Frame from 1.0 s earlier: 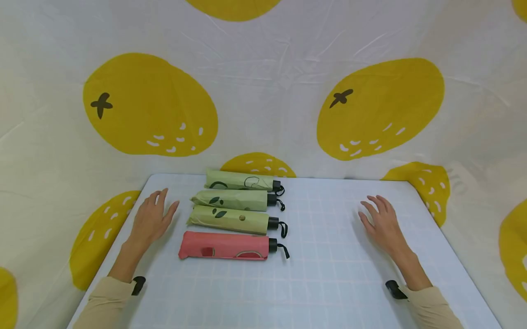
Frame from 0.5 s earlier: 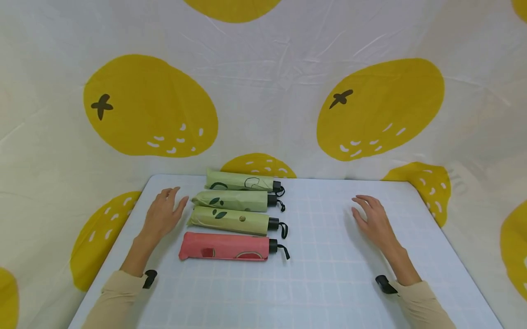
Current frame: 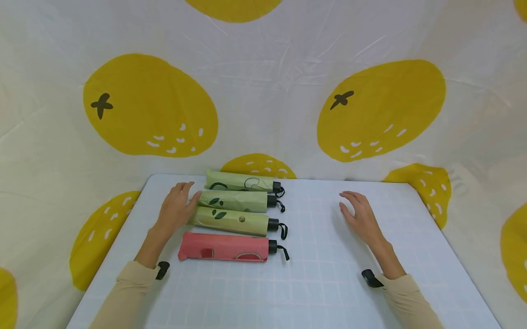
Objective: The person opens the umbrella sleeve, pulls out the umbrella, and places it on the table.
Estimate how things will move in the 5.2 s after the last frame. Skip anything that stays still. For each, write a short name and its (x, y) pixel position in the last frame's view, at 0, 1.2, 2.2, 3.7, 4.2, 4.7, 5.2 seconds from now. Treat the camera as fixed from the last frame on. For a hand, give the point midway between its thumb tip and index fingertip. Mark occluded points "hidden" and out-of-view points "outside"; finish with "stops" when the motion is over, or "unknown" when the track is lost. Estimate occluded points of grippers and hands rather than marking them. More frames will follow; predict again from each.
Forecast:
left hand: (193, 189) (227, 181) (240, 178) (253, 182) (254, 182) (253, 183) (259, 180)
right hand: (341, 201) (306, 192) (285, 186) (275, 188) (275, 188) (275, 189) (279, 180)

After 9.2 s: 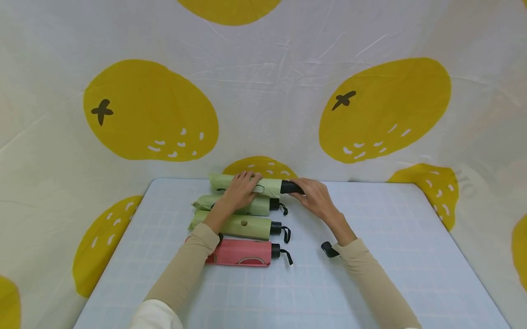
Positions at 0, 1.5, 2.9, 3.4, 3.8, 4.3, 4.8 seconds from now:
black folded umbrella with yellow tip: (295, 187) (296, 189) (298, 189) (302, 189) (304, 188) (312, 190) (322, 191)
left hand: (260, 186) (261, 186) (258, 186) (256, 184) (255, 182) (254, 181) (249, 181)
right hand: (290, 189) (289, 190) (292, 190) (299, 190) (301, 190) (309, 190) (319, 192)

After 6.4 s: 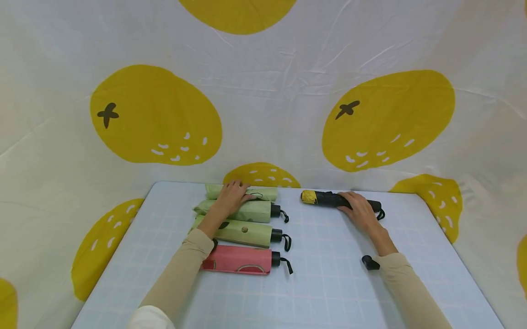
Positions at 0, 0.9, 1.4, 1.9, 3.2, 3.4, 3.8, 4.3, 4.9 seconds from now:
left hand: (249, 193) (253, 196) (253, 203) (252, 208) (254, 214) (255, 214) (255, 214) (256, 211) (255, 210)
right hand: (340, 202) (331, 203) (319, 207) (307, 210) (274, 213) (271, 212) (269, 213) (268, 210) (269, 209)

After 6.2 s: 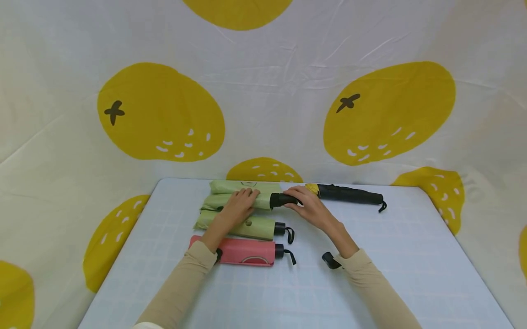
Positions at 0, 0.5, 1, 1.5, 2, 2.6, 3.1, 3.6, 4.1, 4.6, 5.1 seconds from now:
black folded umbrella with yellow tip: (283, 199) (286, 202) (286, 203) (287, 203) (288, 205) (286, 205) (285, 206) (286, 205) (288, 206) stops

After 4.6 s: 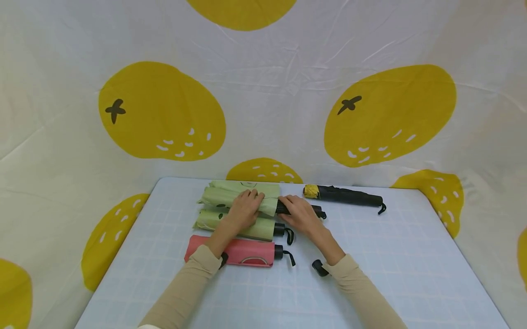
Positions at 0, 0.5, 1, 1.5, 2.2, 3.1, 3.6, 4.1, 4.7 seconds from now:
black folded umbrella with yellow tip: (289, 208) (291, 208) (295, 209) (302, 209) (320, 210) (339, 212) (344, 212) stops
left hand: (260, 205) (259, 206) (257, 207) (256, 207) (257, 205) (267, 207) (262, 207) (260, 211) (258, 221)
right hand: (278, 208) (285, 208) (291, 210) (300, 210) (319, 213) (338, 214) (343, 214) (341, 216) (329, 218)

